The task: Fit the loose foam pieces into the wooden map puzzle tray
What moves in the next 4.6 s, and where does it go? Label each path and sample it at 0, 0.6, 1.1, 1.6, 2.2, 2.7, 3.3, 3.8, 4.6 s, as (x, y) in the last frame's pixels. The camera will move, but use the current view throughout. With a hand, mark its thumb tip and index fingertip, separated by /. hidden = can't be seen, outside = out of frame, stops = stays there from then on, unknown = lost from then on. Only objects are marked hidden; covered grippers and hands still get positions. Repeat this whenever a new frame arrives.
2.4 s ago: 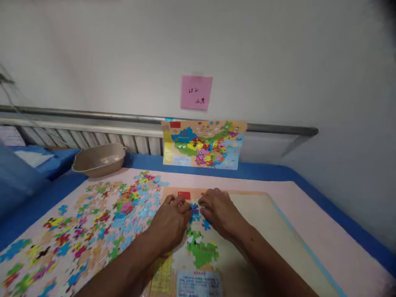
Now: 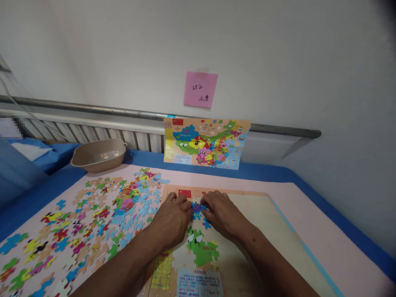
right hand: (206, 210)/(204, 209) (204, 206)/(201, 208) (204, 200)/(202, 205) (221, 197)/(217, 199) (207, 209)/(205, 211) (212, 205)/(211, 210) (214, 226)/(211, 220) (216, 225)/(212, 217) (217, 223)/(214, 217)

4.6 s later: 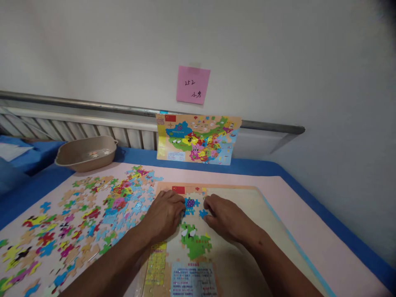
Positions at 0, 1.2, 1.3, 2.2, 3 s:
right hand: (210, 216)/(207, 212) (206, 217)/(203, 211) (206, 216)/(203, 211) (206, 213)/(201, 209) (202, 213)/(199, 211)

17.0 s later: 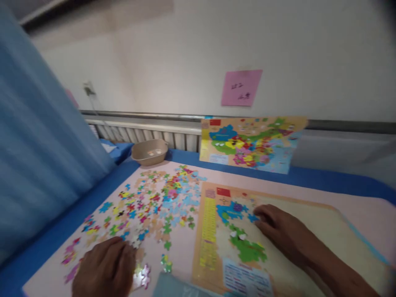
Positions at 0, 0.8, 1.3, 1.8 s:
left hand: (123, 251)/(125, 253) (126, 264)/(125, 277) unknown

